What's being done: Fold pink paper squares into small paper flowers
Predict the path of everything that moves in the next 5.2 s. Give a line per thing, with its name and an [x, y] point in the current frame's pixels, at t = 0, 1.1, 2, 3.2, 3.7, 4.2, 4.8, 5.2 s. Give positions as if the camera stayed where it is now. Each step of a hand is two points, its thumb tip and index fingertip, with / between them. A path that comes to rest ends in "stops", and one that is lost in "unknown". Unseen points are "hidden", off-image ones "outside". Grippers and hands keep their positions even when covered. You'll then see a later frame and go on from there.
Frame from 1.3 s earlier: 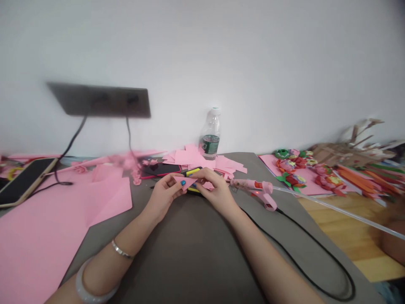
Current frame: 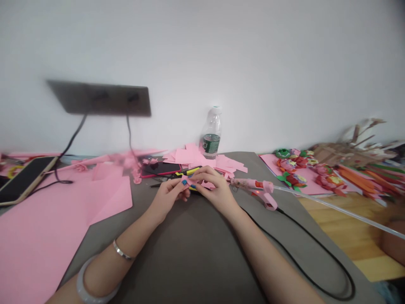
small folded pink paper: [187, 181] [188, 181] [188, 183] [187, 187] [190, 189] [189, 186] [185, 180] [186, 180]
left hand: [189, 181]/[191, 187] [192, 185]/[192, 176] [190, 182]/[192, 181] [188, 181]/[187, 182] [194, 186]/[190, 190] [192, 182]/[193, 187] [189, 181]/[189, 181] [192, 184]/[192, 180]
right hand: [192, 182]/[189, 182] [197, 183]/[196, 186] [195, 180]/[196, 181] [192, 180]/[197, 183] [192, 181]/[191, 183] [197, 178]/[195, 179] [193, 183]/[192, 185] [194, 184]/[192, 187]

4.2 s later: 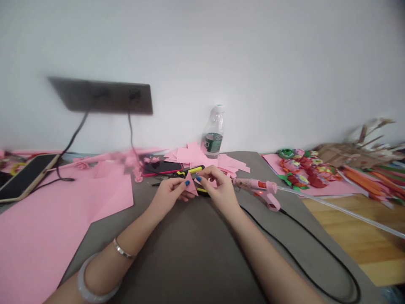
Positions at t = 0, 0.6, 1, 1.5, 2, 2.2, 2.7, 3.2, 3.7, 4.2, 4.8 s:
left hand: [193, 182]/[194, 187] [191, 180]/[190, 180] [194, 183]/[193, 179] [191, 181]/[192, 178] [191, 180]/[191, 177] [190, 179]/[190, 175] [193, 182]/[194, 176] [194, 183]/[194, 178] [192, 181]/[190, 175] [192, 181]/[188, 170] [193, 183]/[188, 183]
right hand: [198, 178]/[197, 178] [194, 183]/[194, 185] [195, 184]/[194, 186] [196, 184]/[192, 188] [194, 186]/[190, 191] [200, 177]/[198, 181] [195, 181]/[198, 185] [196, 182]/[200, 184] [192, 182]/[196, 185] stops

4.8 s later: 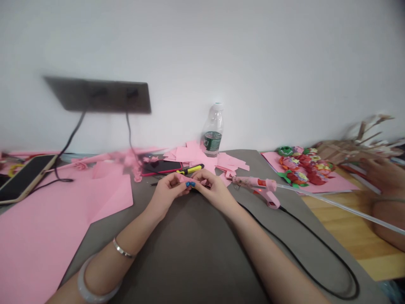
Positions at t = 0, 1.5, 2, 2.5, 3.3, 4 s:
left hand: [193, 182]/[187, 182] [195, 186]/[195, 180] [193, 183]/[195, 180] [194, 185]/[197, 180] [195, 184]/[197, 181] [194, 182]/[195, 184]

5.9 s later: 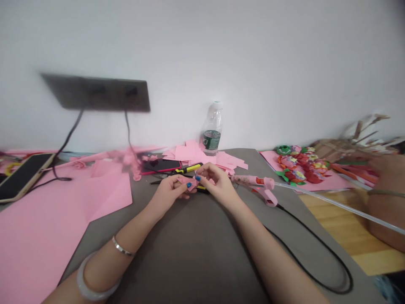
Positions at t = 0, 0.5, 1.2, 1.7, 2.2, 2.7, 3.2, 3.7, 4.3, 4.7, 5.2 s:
left hand: [194, 183]/[193, 182] [193, 183]/[191, 185] [193, 183]/[190, 182] [189, 176]/[187, 175] [189, 177]/[188, 177] [192, 181]/[194, 180] [193, 188]/[196, 182] [194, 184]/[194, 188] [193, 184]/[195, 188] [193, 186]/[196, 191] [192, 186]/[193, 188]
right hand: [196, 177]/[197, 177] [192, 179]/[194, 183] [191, 179]/[192, 182] [195, 176]/[196, 175] [193, 181]/[190, 185] [193, 180]/[196, 182] stops

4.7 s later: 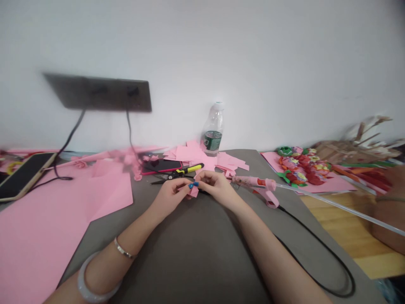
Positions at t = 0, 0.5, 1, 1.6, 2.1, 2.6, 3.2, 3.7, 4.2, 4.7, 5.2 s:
small folded pink paper: [194, 189] [187, 184] [189, 188] [192, 189] [188, 181] [191, 185] [190, 187] [196, 191] [195, 188] [190, 179] [190, 180]
left hand: [194, 186]/[197, 191] [193, 187]/[194, 189] [197, 191]/[196, 193] [197, 186]/[195, 190] [192, 179]/[190, 181] [194, 182]/[192, 184] [193, 182]/[189, 184] [197, 187]/[192, 185] [194, 183]/[192, 183] [192, 180]/[187, 179] [193, 181]/[192, 180]

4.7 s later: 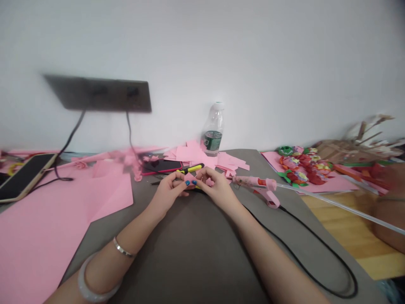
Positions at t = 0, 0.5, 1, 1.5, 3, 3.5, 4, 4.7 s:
right hand: [194, 179]/[197, 181] [194, 180]/[198, 185] [194, 180]/[193, 180] [193, 182]/[187, 184] [192, 182]/[194, 185] stops

